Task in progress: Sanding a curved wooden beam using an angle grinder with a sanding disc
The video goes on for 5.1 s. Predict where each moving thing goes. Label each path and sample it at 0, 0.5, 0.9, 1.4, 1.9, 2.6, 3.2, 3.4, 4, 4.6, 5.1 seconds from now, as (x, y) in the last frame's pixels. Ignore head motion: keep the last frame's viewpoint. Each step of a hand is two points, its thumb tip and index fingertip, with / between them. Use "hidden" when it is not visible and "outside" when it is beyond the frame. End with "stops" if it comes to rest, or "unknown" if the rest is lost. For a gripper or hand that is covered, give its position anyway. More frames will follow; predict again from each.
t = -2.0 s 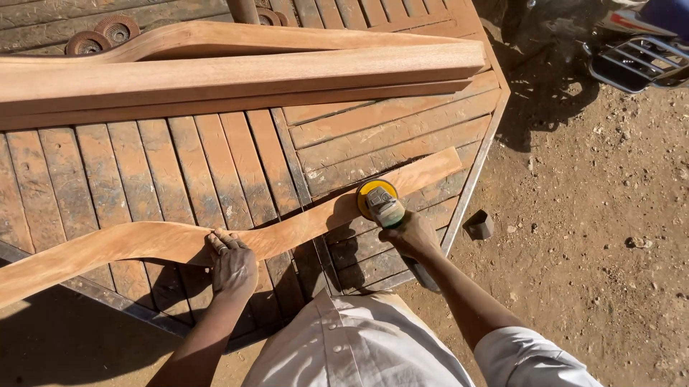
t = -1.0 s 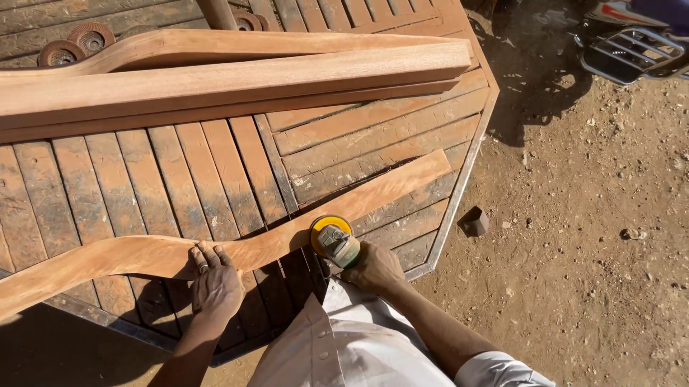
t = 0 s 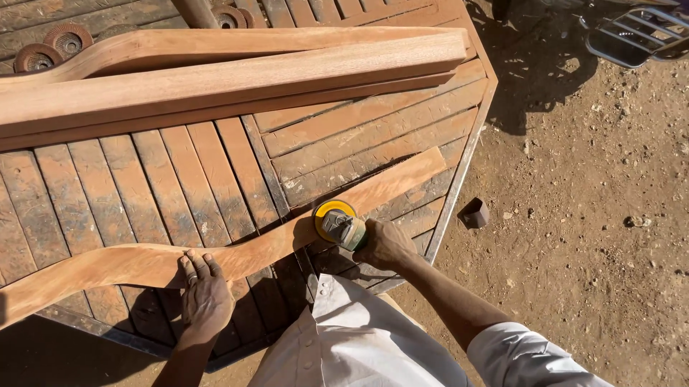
curved wooden beam: (131, 264) (141, 265) (139, 265) (135, 266) (140, 263) (115, 262) (186, 244) (252, 228) (258, 228) stops
angle grinder with yellow sanding disc: (357, 239) (496, 203) (454, 197) (465, 205) (475, 218) (349, 235) (522, 217) (501, 223) (338, 261) (496, 195) (347, 249)
left hand: (229, 289)/(205, 254) (234, 291)/(206, 254) (228, 280)/(194, 252) (237, 284)/(202, 255) (239, 283)/(205, 257) (206, 276)/(203, 250) (282, 263)/(285, 226) (341, 244)/(335, 210) (206, 282)/(186, 245) (212, 285)/(187, 244) (224, 258)/(204, 238)
right hand: (357, 251)/(367, 238) (475, 199)/(485, 205) (436, 196)/(444, 202) (446, 202)/(455, 206) (455, 217)/(462, 220) (351, 250)/(362, 237) (503, 212)/(511, 214) (481, 219)/(491, 223) (333, 280)/(348, 266) (472, 192)/(488, 199) (350, 267)/(361, 254)

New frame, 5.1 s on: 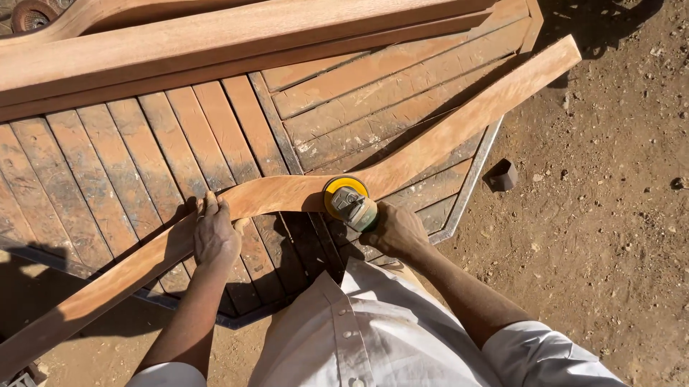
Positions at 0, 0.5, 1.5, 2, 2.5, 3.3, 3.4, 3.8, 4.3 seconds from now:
curved wooden beam: (278, 193) (276, 197) (273, 199) (274, 198) (260, 202) (249, 203) (247, 201) (247, 205) (228, 214)
angle grinder with yellow sanding disc: (363, 217) (535, 146) (521, 151) (470, 176) (447, 181) (374, 220) (312, 238) (190, 291) (297, 239)
left hand: (241, 225)/(219, 204) (241, 225)/(221, 205) (237, 228)/(217, 203) (236, 227)/(218, 201) (241, 228)/(222, 202) (87, 346)/(38, 339) (86, 340)/(45, 333) (97, 331)/(56, 328) (119, 322)/(78, 312)
right hand: (366, 237)/(378, 222) (505, 140)/(526, 149) (499, 156)/(512, 157) (457, 185)/(466, 179) (427, 191)/(440, 188) (349, 223)/(371, 216) (296, 249)/(313, 240) (179, 309)/(200, 288) (275, 245)/(298, 235)

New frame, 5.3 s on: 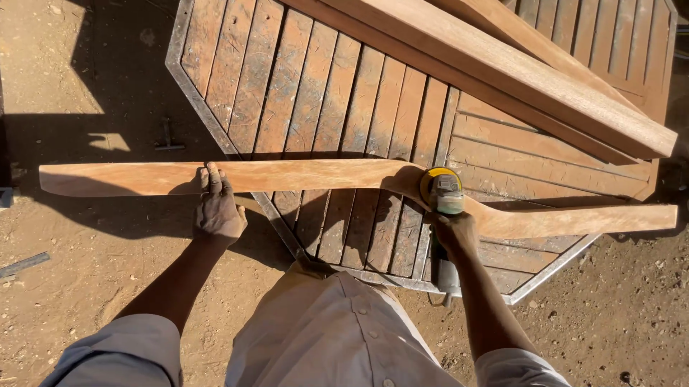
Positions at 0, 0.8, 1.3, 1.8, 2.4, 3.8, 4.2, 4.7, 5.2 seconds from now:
angle grinder with yellow sanding disc: (446, 220) (522, 297) (405, 228) (510, 254) (506, 267) (416, 219) (479, 250) (359, 222) (364, 218)
left hand: (245, 199)/(221, 164) (256, 215)/(242, 171) (257, 213)/(233, 169) (259, 217)/(243, 181) (260, 219)/(243, 182) (247, 218)/(233, 178) (249, 221)/(245, 182) (168, 203)/(144, 172) (84, 196)/(47, 167)
right hand: (423, 220)/(436, 224) (502, 280)/(510, 286) (396, 239)/(408, 233) (488, 243)/(499, 252) (480, 253)/(487, 265) (408, 230)/(420, 228) (460, 238)/(471, 249) (339, 225)/(362, 225) (343, 210)/(355, 217)

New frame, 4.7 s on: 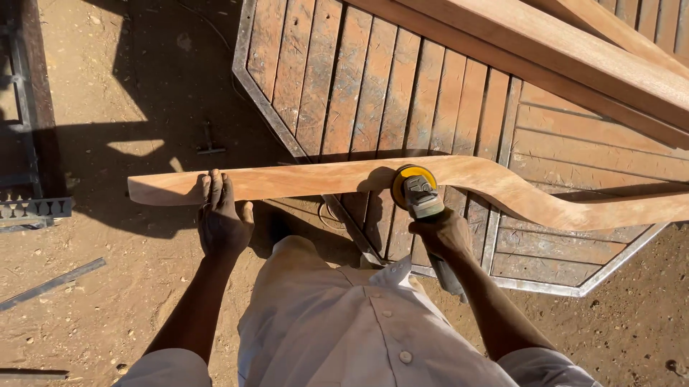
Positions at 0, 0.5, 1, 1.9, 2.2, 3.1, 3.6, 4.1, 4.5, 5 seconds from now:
curved wooden beam: (474, 173) (466, 172) (472, 171) (476, 174) (472, 172) (429, 166) (406, 165) (407, 163) (420, 165) (417, 163)
angle grinder with yellow sanding disc: (428, 218) (441, 215) (317, 209) (369, 210) (369, 207) (279, 216) (301, 217) (332, 215) (311, 220) (334, 233)
left hand: (247, 207)/(226, 177) (167, 203)/(133, 176) (164, 202)/(141, 174) (169, 203)/(147, 183) (165, 204)/(144, 176) (87, 157)/(134, 170) (73, 151)/(131, 168) (58, 155)/(121, 160) (72, 156)/(121, 158) (78, 158)/(121, 158)
right hand: (410, 222)/(430, 221) (419, 207)/(429, 214) (315, 224)/(337, 213) (361, 226)/(378, 217) (355, 217)/(372, 210) (262, 223)/(289, 220) (273, 223)/(302, 224) (310, 207)/(329, 216) (286, 219)/(310, 222) (310, 230)/(331, 240)

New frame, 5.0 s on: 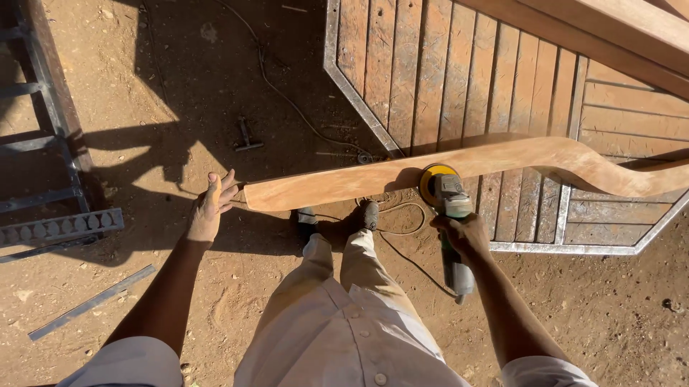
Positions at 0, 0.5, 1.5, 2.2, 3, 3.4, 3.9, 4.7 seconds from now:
curved wooden beam: (551, 152) (547, 154) (559, 139) (555, 135) (556, 147) (556, 146) (550, 145) (548, 149)
angle grinder with yellow sanding disc: (453, 223) (388, 215) (498, 273) (524, 226) (484, 195) (346, 163) (557, 179) (515, 188)
left hand: (207, 175)/(232, 169) (210, 172)/(231, 167) (253, 135)/(251, 162) (229, 117)/(218, 99) (242, 126)/(240, 143) (239, 135)/(237, 155) (226, 138)/(227, 155) (225, 153)/(220, 142)
right hand: (431, 222)/(446, 229) (383, 227)/(398, 225) (478, 265)/(482, 268) (506, 221)/(510, 222) (451, 176)/(468, 191) (347, 179)/(360, 167) (532, 167)/(541, 180) (486, 180)/(496, 194)

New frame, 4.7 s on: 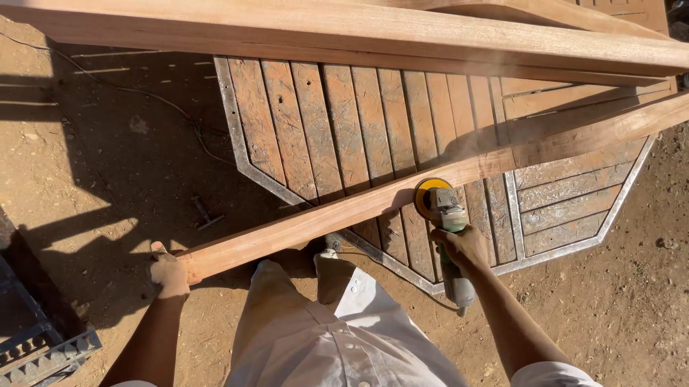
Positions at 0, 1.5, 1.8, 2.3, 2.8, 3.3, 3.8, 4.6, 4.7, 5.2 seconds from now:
curved wooden beam: (484, 164) (407, 189) (347, 209) (340, 208) (275, 223) (332, 200) (322, 201) (335, 203) (325, 208) (313, 212)
angle grinder with yellow sanding disc: (451, 232) (259, 310) (209, 326) (270, 291) (143, 290) (214, 266) (206, 253) (194, 265) (234, 269) (141, 281)
left hand: (169, 258)/(160, 250) (149, 236)/(156, 228) (82, 215)/(124, 233) (53, 200)/(137, 206) outside/(99, 208) (34, 178)/(144, 194) (31, 178)/(146, 196) (45, 177)/(150, 195) (40, 178)/(151, 198) (36, 179)/(131, 215)
right hand: (421, 232)/(437, 239) (225, 331)/(259, 327) (176, 347)/(219, 338) (241, 290)/(266, 290) (115, 320)/(166, 300) (183, 276)/(218, 271) (164, 264)/(211, 254) (155, 290)/(212, 274) (191, 282)/(242, 277) (102, 314)/(165, 289)

